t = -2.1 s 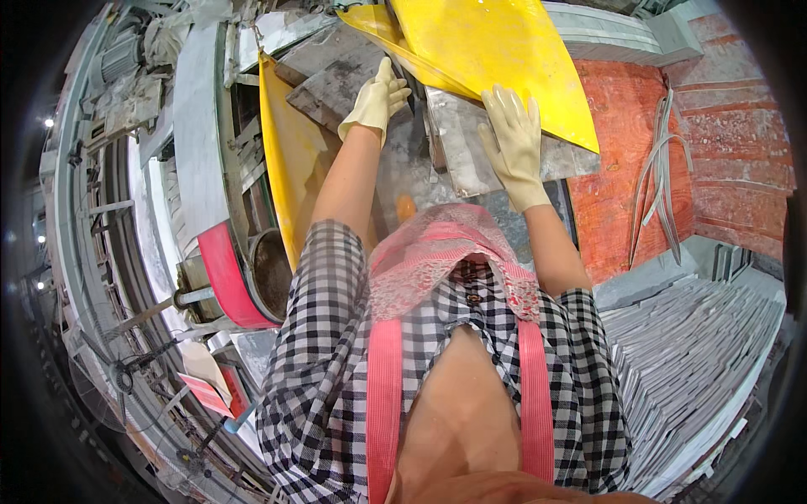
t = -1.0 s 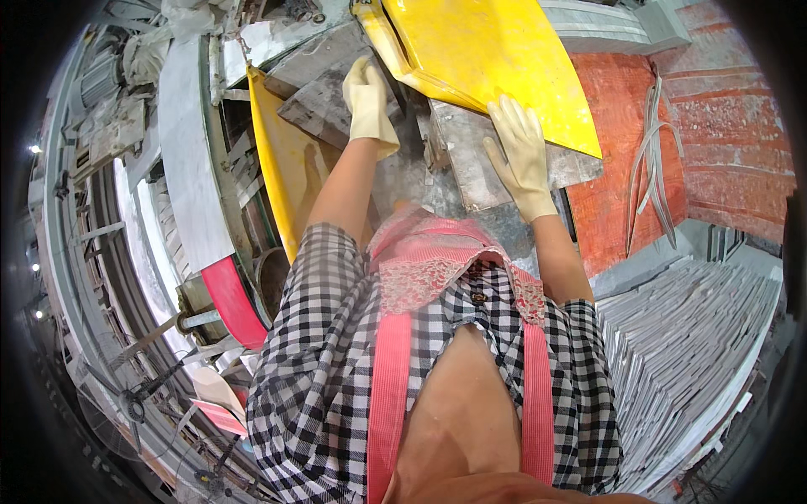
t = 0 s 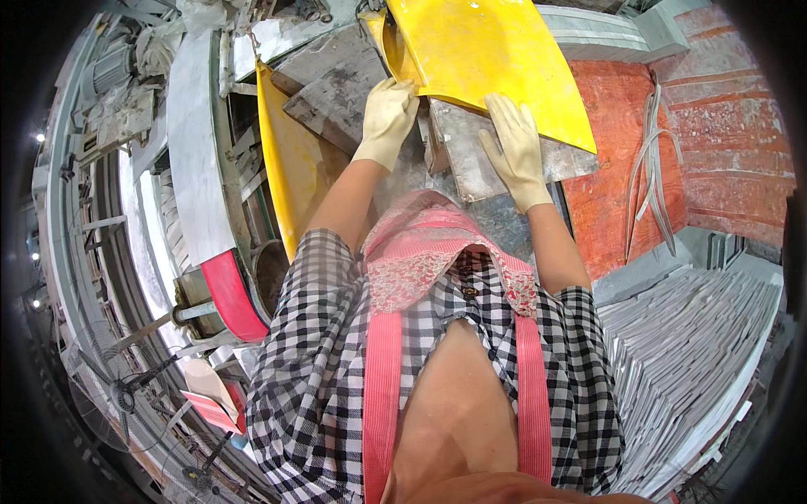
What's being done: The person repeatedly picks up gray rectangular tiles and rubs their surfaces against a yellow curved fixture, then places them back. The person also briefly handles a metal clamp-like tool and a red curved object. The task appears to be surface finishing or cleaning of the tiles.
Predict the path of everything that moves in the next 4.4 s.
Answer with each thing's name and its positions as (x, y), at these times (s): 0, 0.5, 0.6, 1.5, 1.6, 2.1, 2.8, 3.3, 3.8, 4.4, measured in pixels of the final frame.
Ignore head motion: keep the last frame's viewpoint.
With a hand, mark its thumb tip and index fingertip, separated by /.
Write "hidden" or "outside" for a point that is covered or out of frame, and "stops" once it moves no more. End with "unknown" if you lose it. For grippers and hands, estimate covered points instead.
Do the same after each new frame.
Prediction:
yellow plastic sheet: (485, 57) (484, 55) (483, 57) (481, 56) (477, 55) (472, 57) (474, 61) (475, 51) (472, 46) (485, 41)
metal wire hook: hidden hidden hidden hidden hidden hidden (381, 23) (349, 34) (324, 10) outside
left hand: (414, 98)/(413, 89) (406, 90)/(411, 77) (404, 90)/(410, 72) (397, 100)/(406, 89) (388, 103)/(397, 91) (359, 79)/(359, 71) (372, 18)/(373, 13) (335, 22)/(340, 26) outside/(310, 3) outside
right hand: (486, 131)/(491, 99) (481, 137)/(477, 112) (480, 138)/(477, 113) (481, 136)/(478, 105) (481, 136)/(479, 105) (487, 138)/(484, 107) (499, 158)/(496, 123) (496, 153)/(498, 122) (491, 151)/(492, 120) (498, 156)/(500, 127)

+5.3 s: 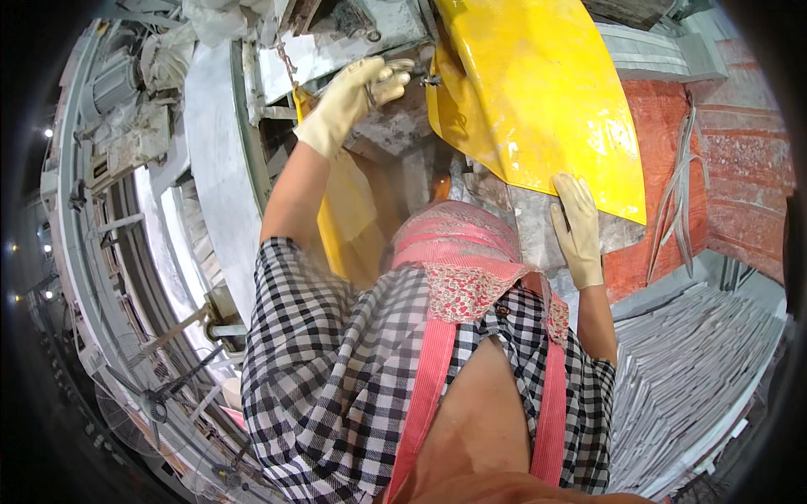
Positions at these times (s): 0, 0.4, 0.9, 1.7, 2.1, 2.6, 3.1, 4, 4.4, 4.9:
yellow plastic sheet: (536, 103) (542, 98) (572, 100) (564, 95) (549, 93) (542, 93) (544, 99) (537, 120) (548, 123) (537, 107)
metal wire hook: (401, 74) (424, 97) (405, 18) outside (316, 8) (306, 4) (307, 11) (346, 81) (358, 101) (315, 38)
left hand: (378, 60)/(386, 68) (416, 90)/(417, 97) outside outside outside outside outside (322, 87)/(322, 71) (339, 96)/(330, 86) (275, 25)/(277, 27)
right hand: (557, 206)/(558, 181) (502, 145)/(497, 120) (493, 100)/(488, 74) (516, 102)/(513, 79) (501, 106)/(496, 92) (502, 110)/(497, 96) (504, 118)/(499, 104) (504, 127)/(498, 112) (506, 139)/(502, 117) (499, 133)/(495, 119)

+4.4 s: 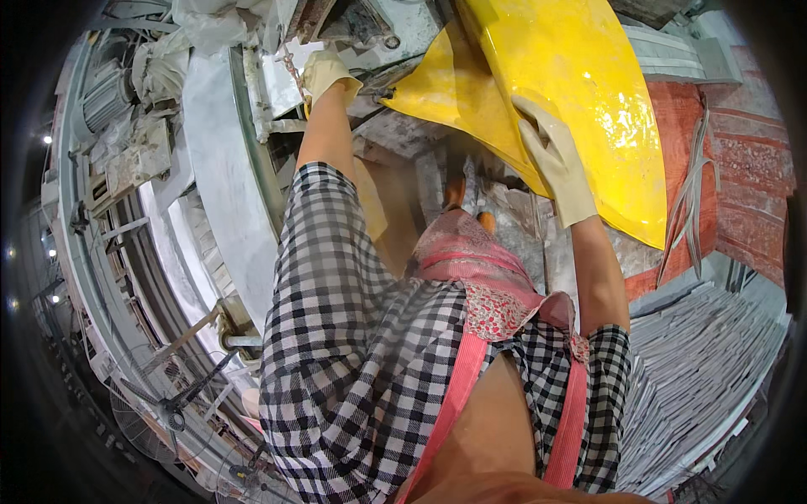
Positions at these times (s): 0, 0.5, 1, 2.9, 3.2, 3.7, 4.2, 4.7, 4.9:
yellow plastic sheet: (565, 107) (549, 86) (555, 87) (552, 118) (527, 129) (515, 125) (565, 33) stops
metal wire hook: (366, 86) (318, 22) (325, 7) hidden hidden hidden outside hidden hidden
gray marble tile: hidden hidden hidden hidden hidden hidden (281, 271) (298, 254) (297, 256)
left hand: (345, 81)/(336, 71) (275, 9)/(277, 12) outside (487, 167)/(499, 139) (481, 226)/(484, 198) (369, 303)/(368, 294) (268, 289)/(248, 297) (298, 284)/(304, 294) (301, 290)/(309, 285)
right hand: (522, 123)/(517, 101) (514, 117)/(509, 102) (521, 125)/(515, 109) (624, 224)/(629, 203) (605, 245)/(609, 231) (625, 241)/(616, 234) (528, 106)/(520, 107) (372, 169)/(386, 179) (334, 214)/(349, 226)

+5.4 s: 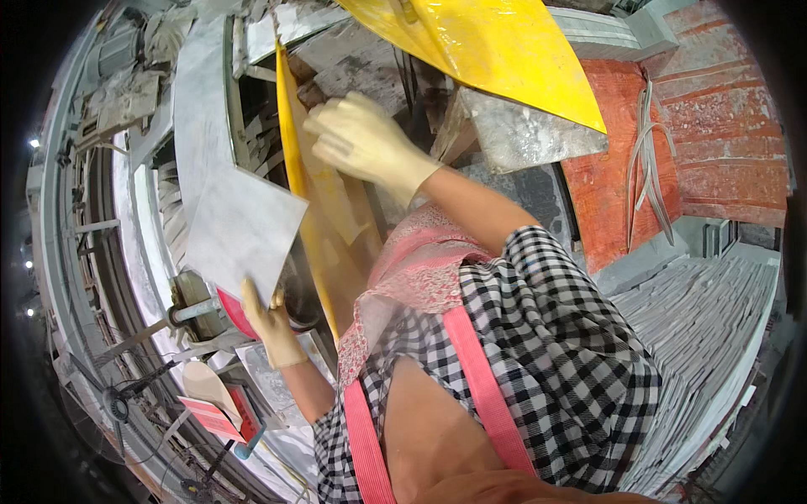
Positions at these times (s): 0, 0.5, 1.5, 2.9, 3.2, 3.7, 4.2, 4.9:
metal wire hook: hidden hidden outside outside outside (284, 5) (286, 8) outside
gray marble tile: (245, 232) (451, 49) (467, 76) (479, 92) (480, 95) (480, 100) (483, 102) (491, 105)
left hand: (242, 281)/(250, 271) (416, 69)/(419, 73) outside outside outside outside/(248, 0) (257, 5)/(256, 12) outside
right hand: (328, 149)/(328, 131) (510, 93)/(497, 97) (500, 89)/(502, 63) (516, 100)/(517, 74) unknown

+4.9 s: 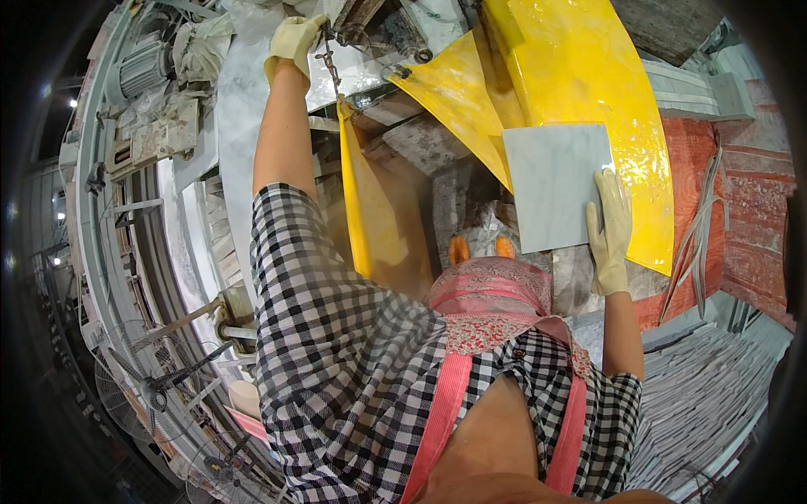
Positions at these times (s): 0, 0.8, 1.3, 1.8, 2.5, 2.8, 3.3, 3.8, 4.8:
metal wire hook: (356, 47) (359, 47) (373, 56) (334, 45) stops
gray marble tile: (560, 185) (562, 188) (561, 175) (558, 162) (550, 158) (538, 148) (527, 139) (518, 128) (519, 95)
left hand: (322, 17)/(312, 25) (314, 35)/(319, 26) (323, 22)/(327, 12) (331, 48)/(328, 31) (454, 116)/(457, 92) (457, 131)/(454, 115) (485, 201)/(476, 182) (478, 173)/(485, 185) (348, 196)/(344, 190)

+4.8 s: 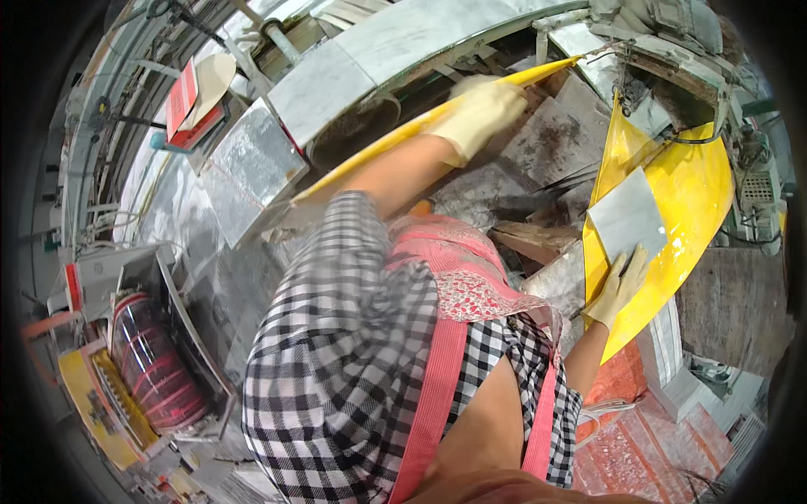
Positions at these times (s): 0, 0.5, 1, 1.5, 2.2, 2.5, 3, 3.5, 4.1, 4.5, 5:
gray marble tile: (627, 218) (633, 229) (634, 231) (631, 202) hidden hidden hidden hidden hidden hidden hidden
gray marble tile: (320, 91) (316, 100) (309, 122) (572, 138) (635, 205) (641, 224) (640, 216) (654, 220) (695, 239) (692, 230) (646, 176)
gray marble tile: (393, 43) (393, 43) (393, 43) (393, 43) (393, 43) (359, 62) (360, 51) outside (667, 246) (662, 240) (644, 226)
left hand: (507, 103)/(505, 98) (300, 90)/(287, 91) (261, 124)/(268, 129) (509, 82)/(503, 97) (610, 93)/(587, 88) (373, 33)/(351, 24) (340, 26)/(325, 28) outside (627, 162)/(612, 163) (615, 79)/(604, 69) (399, 17)/(387, 2)
right hand: (622, 255)/(638, 245) (617, 259)/(635, 254) (616, 258)/(635, 252) (629, 242)/(640, 236) (632, 230)/(652, 228) (638, 249)/(658, 247) (638, 247)/(658, 246) (639, 238)/(658, 239) (650, 243)/(665, 244) (640, 240)/(660, 241) (642, 258)/(662, 254)

